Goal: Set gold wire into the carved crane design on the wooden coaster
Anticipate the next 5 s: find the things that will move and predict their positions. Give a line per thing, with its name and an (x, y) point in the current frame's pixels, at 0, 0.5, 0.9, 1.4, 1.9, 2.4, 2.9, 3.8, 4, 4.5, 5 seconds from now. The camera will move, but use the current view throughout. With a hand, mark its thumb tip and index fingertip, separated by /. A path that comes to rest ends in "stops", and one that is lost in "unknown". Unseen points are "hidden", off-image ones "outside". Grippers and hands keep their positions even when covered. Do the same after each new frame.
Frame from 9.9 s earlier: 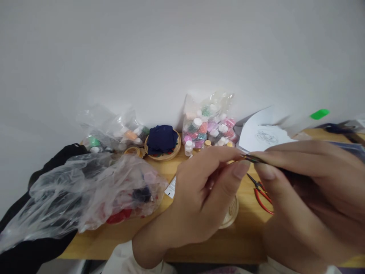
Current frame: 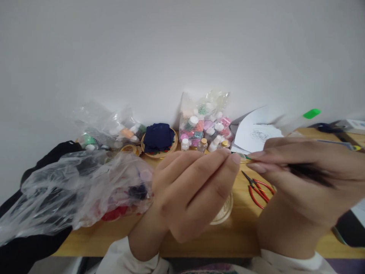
black tweezers: (305, 172) (277, 184) (265, 189) (256, 193) (236, 192) (230, 186) (228, 188) (234, 190) (232, 189) (233, 185) (233, 186)
thin gold wire: (244, 160) (244, 164) (240, 166) (229, 192) (223, 196) (215, 185) (213, 189) (215, 192) (214, 192) (209, 192) (210, 191)
left hand: (228, 170)/(236, 160) (225, 169)/(234, 165) (217, 167)/(233, 166) (219, 195)/(223, 193) (216, 207)/(220, 199) (208, 189)/(211, 187) (208, 191)/(209, 191) (206, 193)/(209, 193) (206, 193)/(209, 193) (202, 191)/(200, 194) (205, 191)/(203, 195)

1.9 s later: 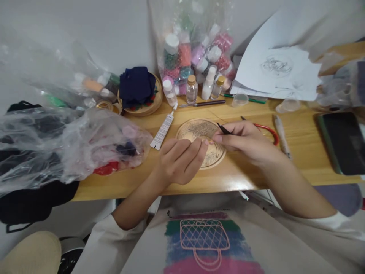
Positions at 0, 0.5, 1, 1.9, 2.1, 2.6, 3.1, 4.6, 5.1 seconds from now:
thin gold wire: (210, 140) (205, 132) (202, 137) (204, 139) (204, 139) (200, 141) (202, 141) stops
left hand: (202, 152)/(206, 144) (196, 137)/(200, 134) (196, 139)/(198, 140) (194, 141)/(197, 140) (194, 142)/(197, 141) (192, 141)/(191, 145) (196, 142)/(195, 146) (199, 143)/(195, 146) (199, 144)/(195, 146)
right hand: (209, 141)/(215, 146) (205, 133)/(216, 141) (202, 138)/(212, 142) (207, 136)/(211, 141) (206, 137)/(211, 142) (212, 132)/(218, 138) (214, 133)/(218, 138) stops

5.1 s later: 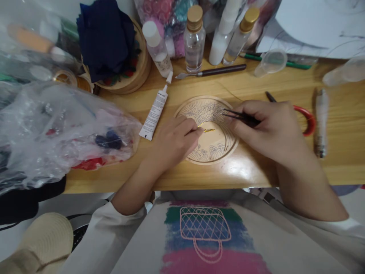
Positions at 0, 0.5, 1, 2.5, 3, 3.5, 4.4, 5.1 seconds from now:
black tweezers: (246, 119) (247, 119) (246, 119) (245, 119) (245, 120) (245, 120) (244, 123) (235, 123)
left hand: (202, 134)/(197, 135) (202, 134)/(199, 134) (202, 134)/(200, 134) (201, 134)/(198, 135) (202, 133)/(199, 136) (202, 135)/(200, 136) (203, 135)/(203, 136) (200, 137)/(210, 132)
right hand: (228, 121)/(229, 123) (230, 121)/(231, 125) (230, 122)/(230, 124) (229, 122)/(229, 125) (229, 121)/(229, 125) (229, 122)/(229, 124) (220, 127)/(225, 131) (209, 129)/(219, 136)

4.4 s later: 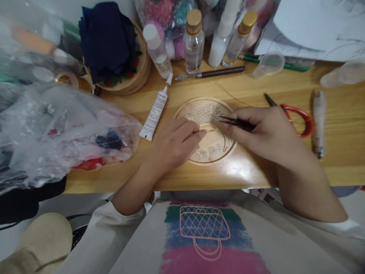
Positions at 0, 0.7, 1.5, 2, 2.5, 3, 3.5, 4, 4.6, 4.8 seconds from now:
black tweezers: (242, 124) (233, 124) (236, 130) (243, 122) (240, 126) (237, 127) (237, 130) (236, 133) (242, 130) (241, 129)
left hand: (203, 136)/(202, 136) (199, 138)/(209, 133) (201, 140)/(210, 134) (198, 137)/(205, 133) (203, 137)/(200, 137) (203, 137)/(205, 137) (206, 139)/(202, 140) (207, 140)/(207, 139) stops
right hand: (219, 127)/(223, 132) (208, 130)/(218, 137) (210, 142)/(228, 145) (220, 133)/(223, 138) (214, 136)/(231, 143) (213, 135)/(226, 143) (211, 136)/(226, 144) (211, 141)/(224, 145) (215, 140)/(230, 142) (213, 140)/(229, 142)

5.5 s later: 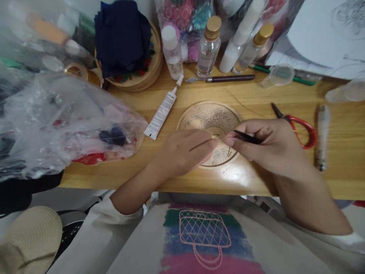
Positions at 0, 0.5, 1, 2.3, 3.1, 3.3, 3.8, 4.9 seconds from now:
black tweezers: (248, 138) (253, 132) (250, 133) (246, 140) (248, 155) (248, 155) (247, 157) (248, 160)
thin gold wire: (221, 139) (222, 136) (222, 137) (222, 142) (223, 156) (223, 156) (225, 157) (226, 157)
left hand: (212, 146)/(216, 146) (212, 142)/(214, 143) (212, 141)/(214, 142) (210, 144)/(214, 145) (210, 159)/(221, 160) (210, 159)/(223, 164) (211, 164)/(223, 166) (210, 166)/(224, 171)
right hand: (221, 144)/(231, 148) (222, 138)/(235, 148) (223, 138)/(241, 150) (236, 146)/(227, 144) (240, 162)/(223, 153) (240, 165)/(223, 156) (240, 164)/(225, 155) (243, 168)/(230, 160)

